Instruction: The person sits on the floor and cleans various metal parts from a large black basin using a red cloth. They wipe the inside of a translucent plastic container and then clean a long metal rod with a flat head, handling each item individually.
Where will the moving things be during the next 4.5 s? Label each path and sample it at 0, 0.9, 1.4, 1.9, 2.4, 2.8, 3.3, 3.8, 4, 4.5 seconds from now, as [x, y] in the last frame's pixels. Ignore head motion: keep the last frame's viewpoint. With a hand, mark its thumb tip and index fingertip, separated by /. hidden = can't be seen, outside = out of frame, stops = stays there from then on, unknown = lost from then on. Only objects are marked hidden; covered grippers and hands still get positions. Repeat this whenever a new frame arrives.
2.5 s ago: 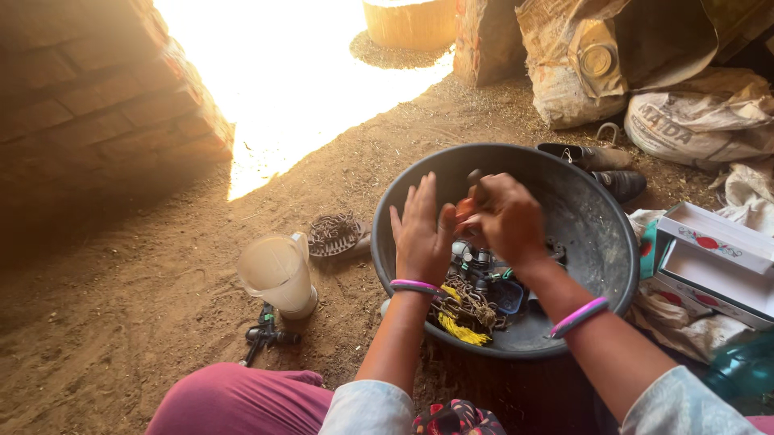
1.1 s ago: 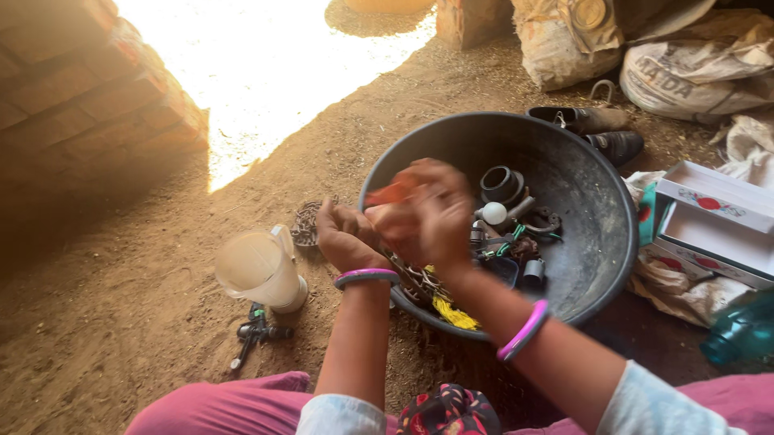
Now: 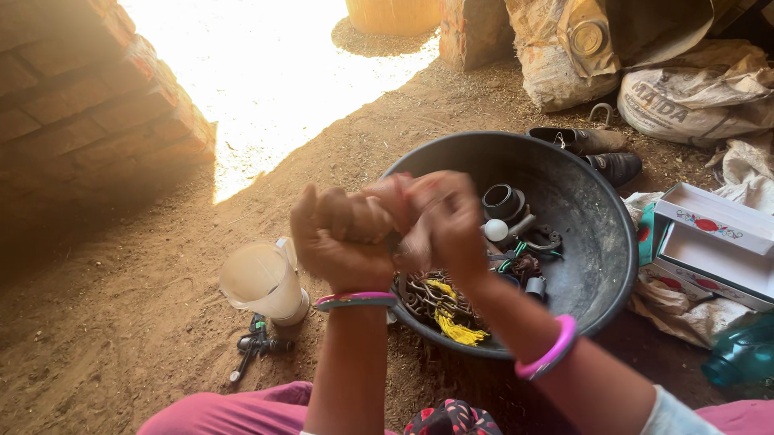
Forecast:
red cloth: [405, 203] [439, 205] [490, 186] [471, 189] [470, 219] [439, 226] [424, 263] [412, 276] [417, 274] [459, 205]
long metal rod with flat slotted plate: [389, 237] [349, 231] [344, 236] [346, 237] [349, 234] [373, 237] [363, 242] [374, 243] [380, 248] [376, 254]
left hand: [302, 189]/[329, 234] [212, 215]/[247, 256] [233, 213]/[263, 253] [236, 212]/[269, 250] [239, 209]/[271, 248] [260, 200]/[295, 244] [241, 204]/[276, 251] [311, 194]/[362, 230] [309, 193]/[342, 233] [284, 204]/[315, 239]
right hand: [419, 189]/[424, 188] [478, 196]/[471, 202] [470, 185]/[493, 166] [477, 188]/[475, 173] [479, 194]/[465, 174] [443, 219]/[450, 187] [397, 223]/[402, 232] [404, 218]/[403, 225] [406, 222]/[406, 225] [460, 167]/[472, 155]

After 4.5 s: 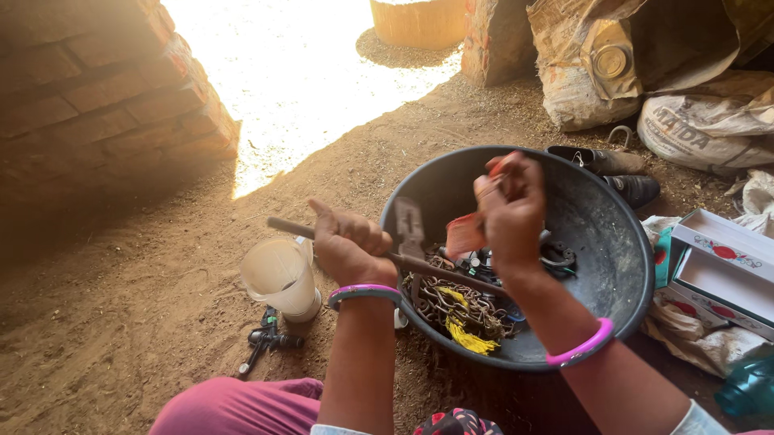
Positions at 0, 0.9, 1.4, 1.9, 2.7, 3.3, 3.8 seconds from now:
red cloth: [478, 215] [480, 190] [457, 194] [425, 201] [478, 166] [512, 150] [532, 142]
long metal rod with flat slotted plate: [394, 257] [401, 264] [427, 265] [415, 261] [466, 251] [453, 230] [395, 231]
left hand: [309, 202]/[337, 239] [332, 176]/[355, 228] [351, 174]/[369, 236] [357, 177]/[375, 232] [505, 230]/[481, 240] [424, 189]/[458, 205] [384, 197]/[404, 204]
right hand: [480, 178]/[494, 167] [487, 180]/[493, 174] [451, 196]/[461, 190] [434, 208]/[434, 212] [465, 189]/[467, 159] [509, 165]/[516, 137] [528, 141]/[532, 127]

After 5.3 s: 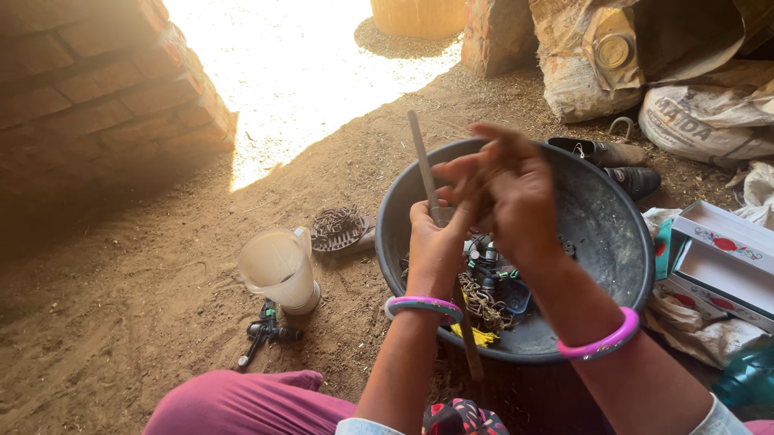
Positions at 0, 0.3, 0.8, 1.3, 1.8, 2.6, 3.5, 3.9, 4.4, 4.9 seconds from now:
red cloth: [486, 181] [559, 145] [435, 184] [441, 175] [421, 190] [445, 167] [465, 165] [464, 164] [462, 162] [469, 167]
long metal rod with flat slotted plate: [441, 230] [431, 230] [414, 227] [416, 227] [403, 225] [398, 222] [387, 212] [388, 218] stops
left hand: [469, 193]/[448, 204] [426, 196]/[438, 210] [397, 200]/[414, 208] [394, 202]/[410, 201] [373, 206]/[390, 201] [378, 198]/[395, 196] [370, 194]/[389, 191] [368, 196]/[385, 192] [363, 200]/[380, 197] [368, 203]/[385, 198]
right hand: [495, 152]/[484, 130] [594, 109]/[559, 130] [440, 197]/[435, 182] [447, 188]/[443, 166] [421, 201]/[412, 192] [450, 182]/[450, 166] [460, 177]/[463, 152] [413, 238]/[396, 216] [465, 171]/[466, 158] [473, 178]/[467, 173]

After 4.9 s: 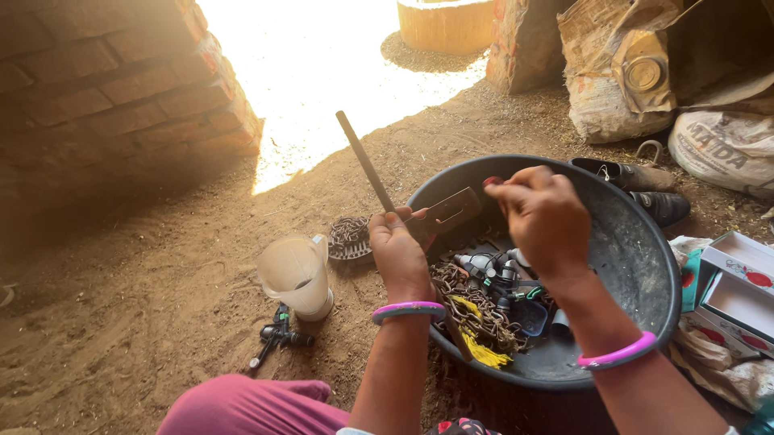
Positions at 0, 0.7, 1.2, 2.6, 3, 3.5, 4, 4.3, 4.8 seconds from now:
red cloth: [493, 185] [513, 169] [487, 186] [509, 165] [464, 196] [541, 158] [515, 163] [489, 173] [586, 170]
long metal rod with flat slotted plate: [405, 234] [395, 234] [398, 237] [423, 248] [422, 252] [428, 252] [425, 256] [421, 257] [418, 237]
left hand: [389, 215]/[406, 211] [376, 216]/[394, 212] [382, 213]/[402, 211] [454, 207]/[442, 238] [447, 215]/[438, 242] [438, 215]/[442, 244] [421, 221]/[416, 201] [418, 220]/[410, 205] [448, 225]/[422, 210]
right hand: [497, 195]/[491, 190] [514, 177]/[510, 164] [496, 197]/[485, 183] [516, 179]/[506, 165] [478, 211]/[466, 197] [540, 162]/[537, 150] [517, 178]/[511, 155] [495, 182]/[482, 168] [572, 158]/[578, 137]

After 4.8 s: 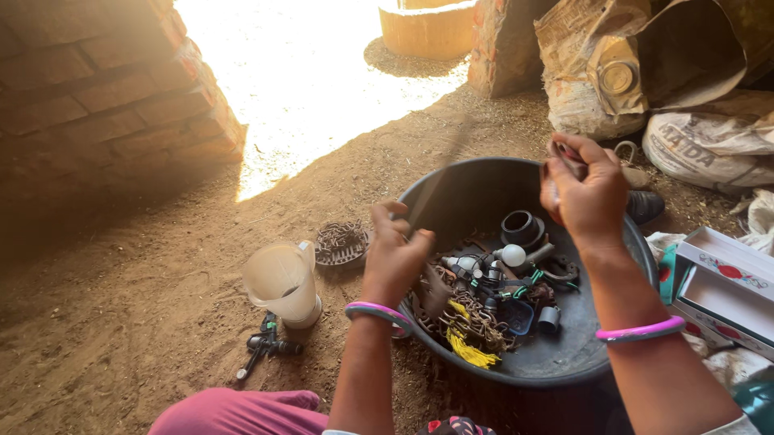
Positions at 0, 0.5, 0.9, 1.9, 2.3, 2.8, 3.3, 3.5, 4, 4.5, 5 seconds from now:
red cloth: [564, 169] [450, 188] [491, 180] [519, 202] [480, 205] [465, 180] [496, 198] [504, 191] [501, 197] [445, 214] [386, 232]
long metal rod with flat slotted plate: [403, 238] [393, 232] [367, 227] [363, 241] [379, 239] [384, 228] [373, 227] [396, 225] [385, 247] [402, 235] [359, 228]
left hand: [432, 226]/[406, 211] [356, 202]/[387, 211] [296, 222]/[334, 243] [303, 247]/[329, 252] [317, 229]/[349, 249] [324, 212]/[358, 241] [326, 188]/[358, 214] [395, 198]/[427, 209] [363, 216]/[386, 214] [361, 217]/[411, 199] [293, 234]/[348, 193]
right hand: [550, 158]/[556, 138] [445, 198]/[443, 169] [484, 194]/[473, 172] [519, 187]/[520, 177] [475, 197]/[480, 194] [464, 192]/[461, 182] [486, 202]/[488, 191] [494, 192]/[503, 173] [510, 186]/[505, 147] [427, 231]/[417, 185] [406, 271]/[381, 254]

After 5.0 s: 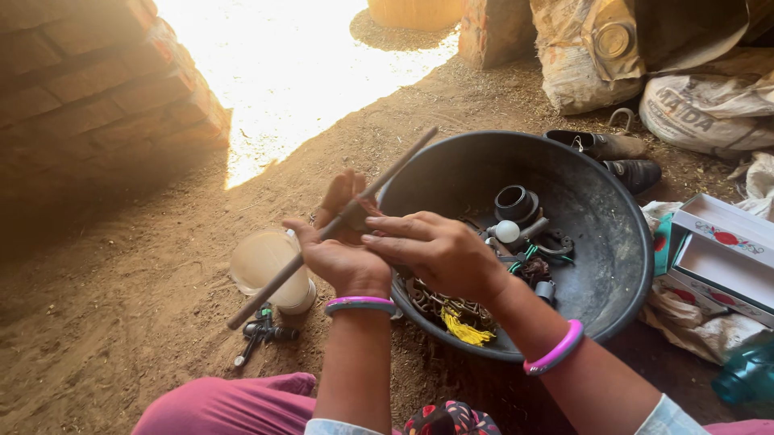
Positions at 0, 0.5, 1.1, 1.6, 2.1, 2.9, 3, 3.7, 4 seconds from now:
red cloth: [373, 215] [409, 198] [423, 193] [404, 170] [532, 148] [436, 221] [435, 220] [394, 238] [461, 201]
long metal rod with flat slotted plate: [347, 213] [368, 215] [362, 212] [385, 216] [359, 215] [370, 235] [368, 230] [343, 225] [288, 205]
left hand: [280, 222]/[334, 178] [314, 201]/[382, 172] [297, 212]/[357, 173] [327, 203]/[382, 200] [264, 217]/[336, 206] [265, 244]/[302, 229] [278, 225]/[305, 221] [339, 200]/[323, 203] [303, 187]/[279, 177]
right hand: [396, 255]/[368, 238] [415, 210]/[406, 197] [434, 203]/[422, 196] [422, 205]/[396, 190] [541, 128]/[528, 114] [428, 220]/[441, 205] [428, 219]/[439, 202] [397, 240]/[401, 221] [454, 190]/[453, 188]

